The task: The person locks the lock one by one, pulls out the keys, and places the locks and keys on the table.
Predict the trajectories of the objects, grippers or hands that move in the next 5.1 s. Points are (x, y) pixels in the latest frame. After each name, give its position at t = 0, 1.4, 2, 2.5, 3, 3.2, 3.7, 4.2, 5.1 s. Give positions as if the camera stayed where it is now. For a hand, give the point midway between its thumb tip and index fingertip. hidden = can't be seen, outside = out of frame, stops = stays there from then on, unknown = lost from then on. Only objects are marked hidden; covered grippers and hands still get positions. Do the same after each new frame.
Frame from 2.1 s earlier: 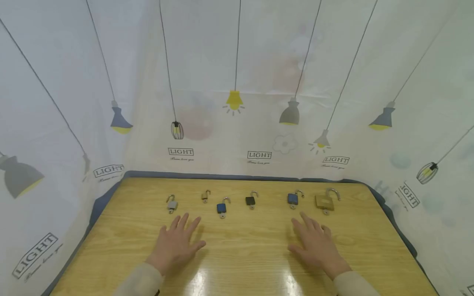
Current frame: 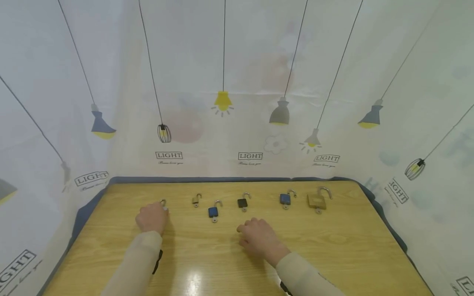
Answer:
silver padlock: (164, 207) (202, 217) (228, 231) (231, 234) (235, 237) (236, 236) (242, 238) (241, 239) (238, 234)
silver padlock key: hidden (196, 222) (221, 238) (224, 240) hidden hidden hidden hidden (238, 243)
left hand: (167, 212) (204, 218) (229, 232) (233, 232) (239, 237) (241, 235) (244, 235) (242, 234) (239, 228)
right hand: (240, 232) (241, 227) (240, 217) (240, 220) (238, 220) (238, 220) (239, 220) (237, 223) (242, 235)

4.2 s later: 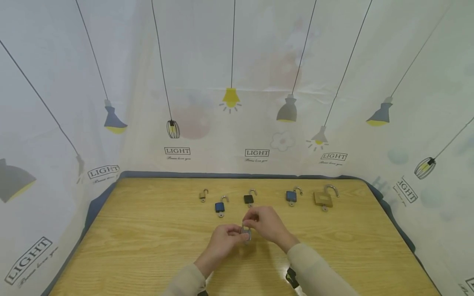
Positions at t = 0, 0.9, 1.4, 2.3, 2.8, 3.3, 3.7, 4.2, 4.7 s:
silver padlock: (247, 234) (244, 229) (243, 228) (243, 229) (241, 227) (241, 227) (240, 225) (237, 225) (224, 228)
silver padlock key: hidden (244, 238) (242, 240) (243, 239) (241, 236) (242, 237) (242, 237) (240, 242) (235, 246)
left hand: (248, 229) (245, 223) (243, 222) (243, 223) (242, 222) (241, 221) (241, 220) (237, 220) (224, 223)
right hand: (244, 218) (248, 231) (244, 235) (242, 235) (241, 231) (241, 231) (243, 236) (242, 242) (237, 246)

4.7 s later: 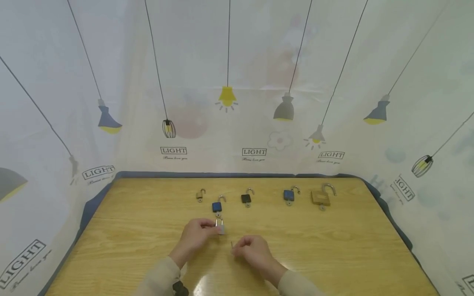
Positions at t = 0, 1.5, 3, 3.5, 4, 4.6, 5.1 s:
silver padlock: (221, 229) (193, 229) stops
silver padlock key: (232, 246) (210, 243) (189, 243) (189, 247) stops
left hand: (221, 223) (193, 224) (185, 219) (185, 218) (193, 214) (199, 198) (201, 196)
right hand: (234, 246) (212, 242) (195, 245) (197, 242) (229, 230) (266, 222) (272, 222)

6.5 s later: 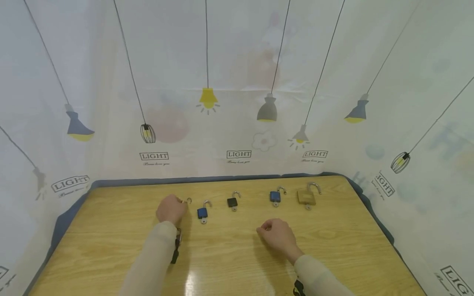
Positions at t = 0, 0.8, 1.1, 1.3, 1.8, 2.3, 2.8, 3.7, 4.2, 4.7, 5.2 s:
small brass padlock: (185, 204) (200, 214) (213, 219) (219, 224) (228, 231) (231, 234) stops
left hand: (187, 203) (203, 209) (214, 216) (219, 220) (227, 226) (231, 230) (232, 232) stops
right hand: (258, 226) (253, 225) (248, 221) (244, 219) (239, 218) (237, 219) (232, 222) (231, 223) (231, 225) (231, 228) (231, 224)

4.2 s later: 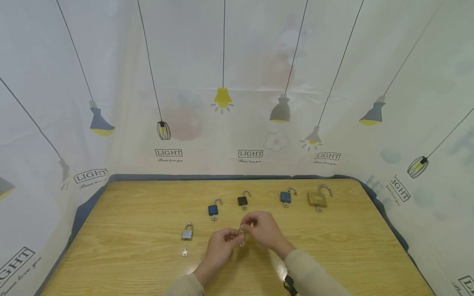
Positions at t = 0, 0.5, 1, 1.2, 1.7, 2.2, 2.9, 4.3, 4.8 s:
small brass padlock: (241, 235) (242, 237) (241, 234) (240, 233) (236, 229) (236, 228) (237, 229) (237, 230) (231, 224)
left hand: (244, 231) (243, 233) (244, 231) (242, 230) (238, 224) (238, 223) (239, 224) (239, 225) (233, 219)
right hand: (241, 222) (241, 226) (241, 222) (245, 221) (240, 237) (238, 234) (237, 233) (238, 234) (238, 237)

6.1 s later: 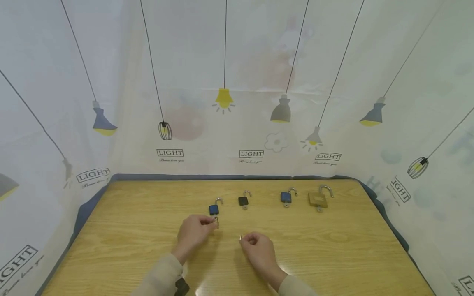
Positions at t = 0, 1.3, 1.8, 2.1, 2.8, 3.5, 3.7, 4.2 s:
small brass padlock: (216, 224) (205, 233) stops
small key for brass padlock: (241, 238) (236, 241) (224, 243) (210, 244) (204, 245) stops
left hand: (218, 219) (207, 229) (203, 219) (199, 214) (198, 214) (199, 214) (204, 214) (214, 211)
right hand: (242, 237) (237, 240) (226, 243) (214, 244) (211, 245) (216, 242) (229, 236) (261, 228)

